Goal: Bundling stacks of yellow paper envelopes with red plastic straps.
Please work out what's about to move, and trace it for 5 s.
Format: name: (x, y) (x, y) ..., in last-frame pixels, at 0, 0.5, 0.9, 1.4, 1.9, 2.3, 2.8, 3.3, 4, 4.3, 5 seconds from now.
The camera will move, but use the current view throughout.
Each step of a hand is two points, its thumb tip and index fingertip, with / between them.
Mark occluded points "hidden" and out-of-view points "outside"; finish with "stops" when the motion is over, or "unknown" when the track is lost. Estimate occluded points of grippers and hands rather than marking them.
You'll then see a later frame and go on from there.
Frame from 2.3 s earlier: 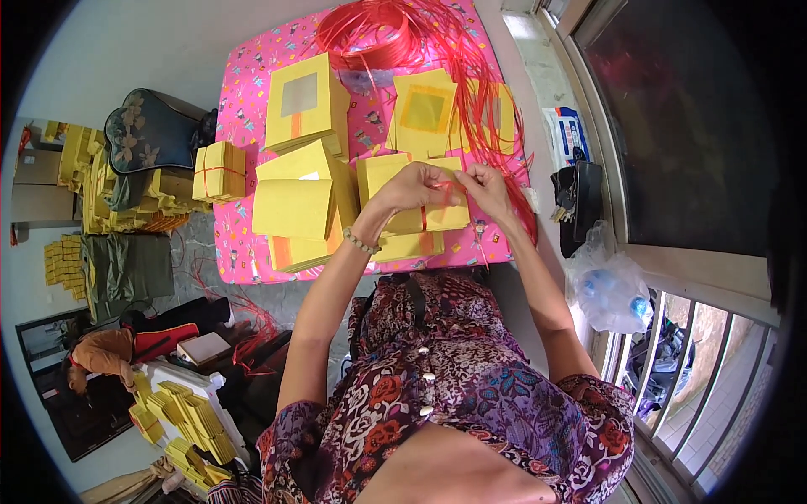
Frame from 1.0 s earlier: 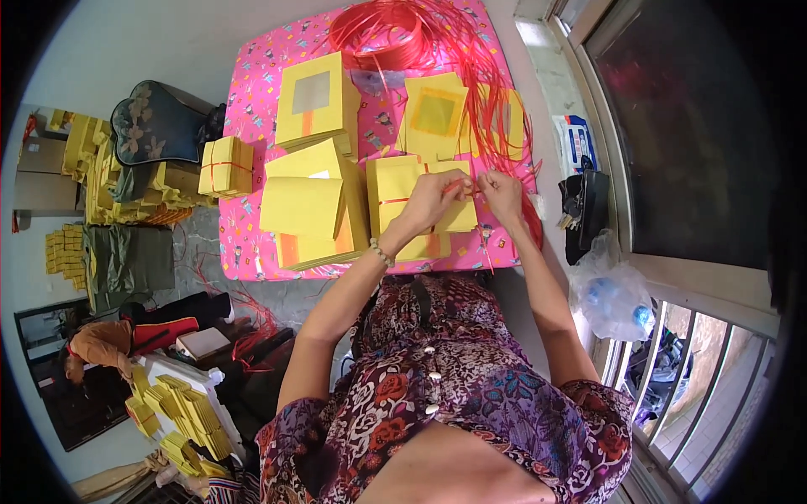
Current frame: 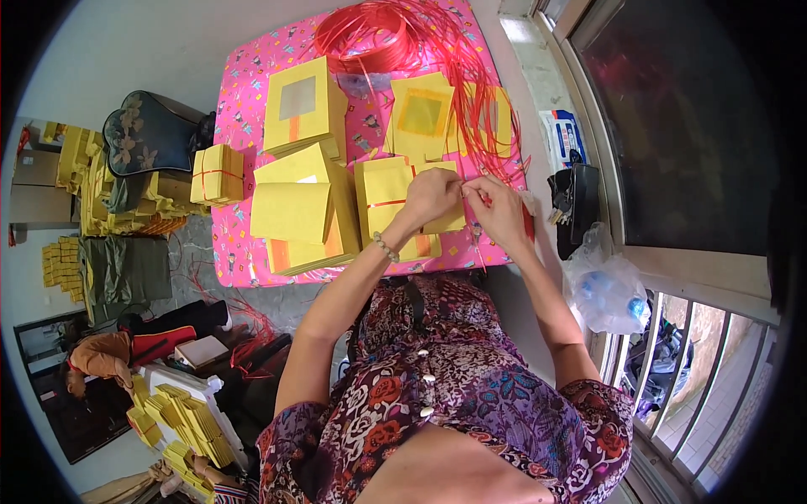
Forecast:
red plastic strap: (456, 190) (458, 190) (460, 195) (460, 195) (456, 194) (451, 197) (429, 199) (420, 213) stops
left hand: (459, 182)/(457, 181) (453, 188)/(460, 189) (459, 193)/(460, 191) (458, 194)/(455, 192) (447, 197)/(445, 191) (438, 204)/(436, 196) (408, 199)/(400, 172) (386, 221)/(367, 198) (380, 218)/(364, 209) (384, 223)/(364, 208) (392, 229)/(370, 210)
right hand: (469, 192)/(471, 189) (465, 202)/(465, 195) (467, 203)/(470, 198) (470, 198)/(468, 200) (485, 189)/(483, 192) (487, 189)/(489, 191) (472, 194)/(467, 192) (474, 196)/(458, 186) (453, 196)/(446, 189) (447, 204)/(444, 194) (453, 204)/(444, 200)

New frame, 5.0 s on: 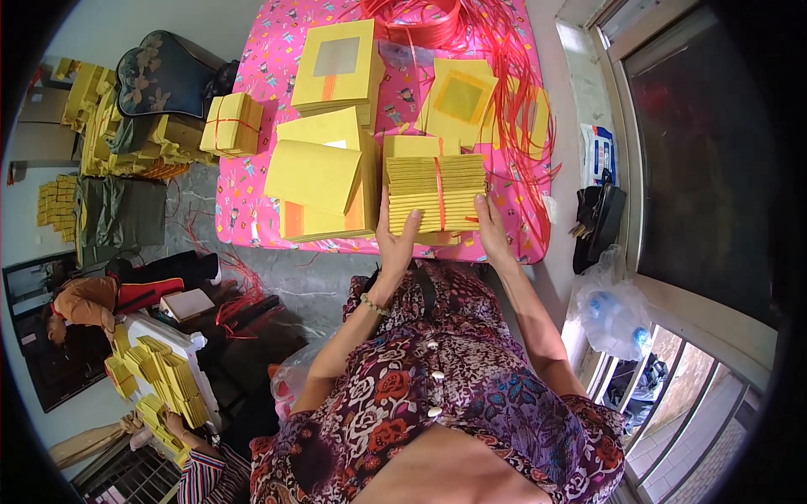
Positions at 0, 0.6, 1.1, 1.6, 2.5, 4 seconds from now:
bundle of yellow paper envelopes: (436, 194) (435, 194) (434, 193) (435, 193) (441, 175) (425, 190)
red plastic strap: (440, 197) (438, 196) (438, 196) (439, 194) (447, 175) (429, 193)
left hand: (416, 211)/(393, 187) (405, 194)/(388, 178) (409, 209)/(391, 188) (410, 210)/(387, 187) (413, 206)/(385, 166) (403, 192)/(374, 177)
right hand: (479, 196)/(469, 189) (473, 199)/(477, 187) (474, 207)/(471, 199) (471, 209)/(476, 196) (469, 203)/(485, 174) (458, 177)/(462, 168)

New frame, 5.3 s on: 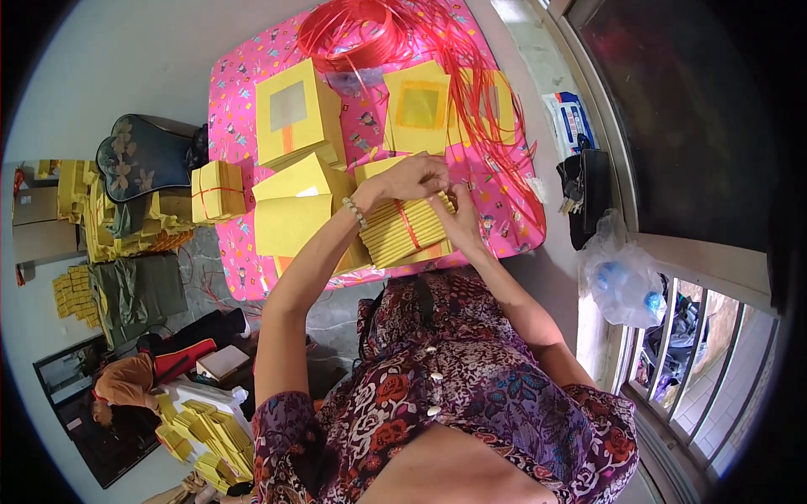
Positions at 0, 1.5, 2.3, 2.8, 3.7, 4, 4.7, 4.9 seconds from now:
left hand: (442, 188)/(438, 188) (443, 181)/(446, 161) (424, 177)/(411, 163) (430, 172)/(440, 167) (386, 235)/(340, 223) (388, 229)/(357, 218) (398, 235)/(361, 223) (398, 235)/(360, 223)
right hand: (431, 197)/(442, 191) (432, 195)/(437, 181) (432, 196)/(439, 177) (432, 196)/(437, 181) (442, 214)/(447, 192) (442, 214)/(448, 192) (440, 227)/(447, 201) (441, 230)/(450, 209)

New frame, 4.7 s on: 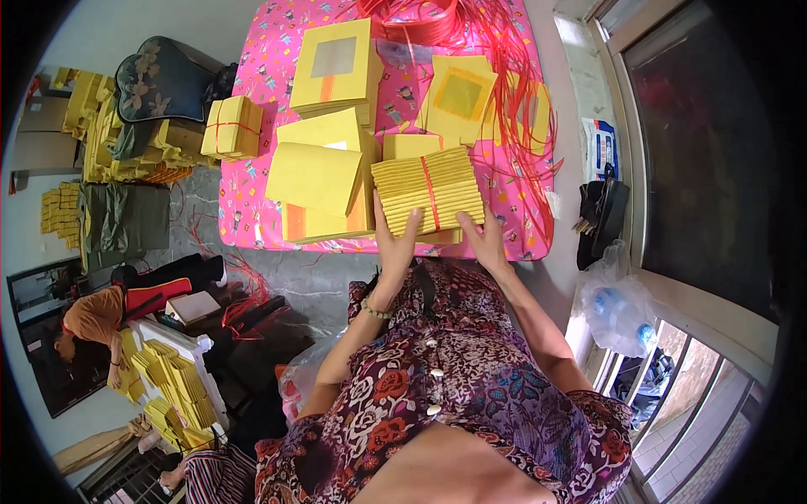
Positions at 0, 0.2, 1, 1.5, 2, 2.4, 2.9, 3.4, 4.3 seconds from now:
red plastic strap: (430, 193) (432, 195) (433, 194) (430, 192) (434, 194) (436, 192) (436, 182) (444, 205) (430, 179)
left hand: (417, 211)/(380, 190) (417, 211)/(380, 190) (413, 206)/(380, 184) (402, 183)/(371, 169) (401, 182)/(382, 168) (403, 194)/(389, 180) (419, 207)/(387, 182) (424, 216)/(386, 187) (412, 238)/(397, 227)
right hand: (459, 214)/(470, 191) (460, 217)/(471, 200) (487, 200)/(469, 203) (479, 165)/(459, 163) (489, 173)/(464, 170) (489, 207)/(475, 196) (462, 216)/(475, 185) (471, 195)/(485, 165) (473, 197)/(477, 171)

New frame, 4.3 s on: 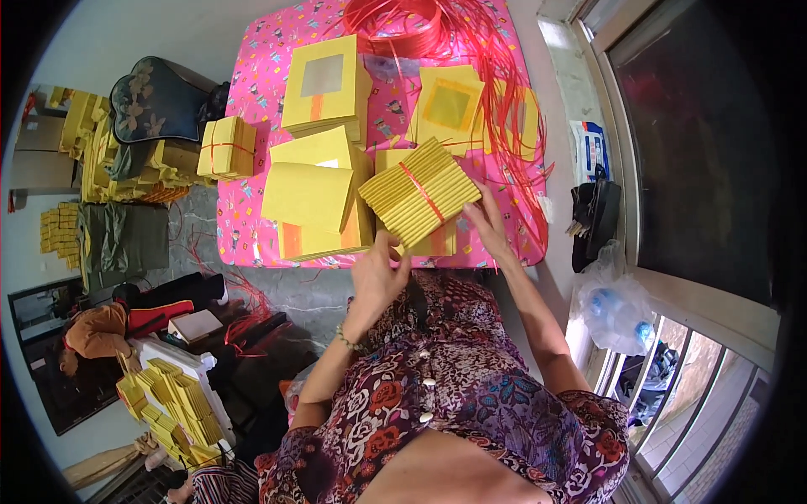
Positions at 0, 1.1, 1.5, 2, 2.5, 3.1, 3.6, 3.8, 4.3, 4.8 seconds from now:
bundle of yellow paper envelopes: (420, 193) (422, 193) (417, 193) (416, 194) (418, 194) (419, 190) (422, 191) (417, 186) (428, 218) (314, 226)
red plastic strap: (421, 192) (422, 190) (427, 200) (426, 199) (422, 191) (425, 189) (426, 189) (421, 185) (438, 217) (316, 252)
left hand: (407, 251)/(391, 241) (444, 193)/(462, 177) (429, 190)/(436, 164) (430, 187)/(431, 157) (403, 226)/(374, 196) (398, 218)/(377, 210) (428, 234)/(372, 207) (431, 230)/(366, 196) (419, 239)/(409, 228) (342, 284)/(313, 264)
right hand: (464, 207)/(467, 181) (464, 193)/(469, 181) (463, 177)/(462, 171) (462, 175)/(461, 170) (462, 179)/(465, 164) (460, 176)/(458, 160) (485, 167)/(465, 159) (483, 171)/(465, 166) (454, 175)/(452, 166) (359, 209)/(340, 156)

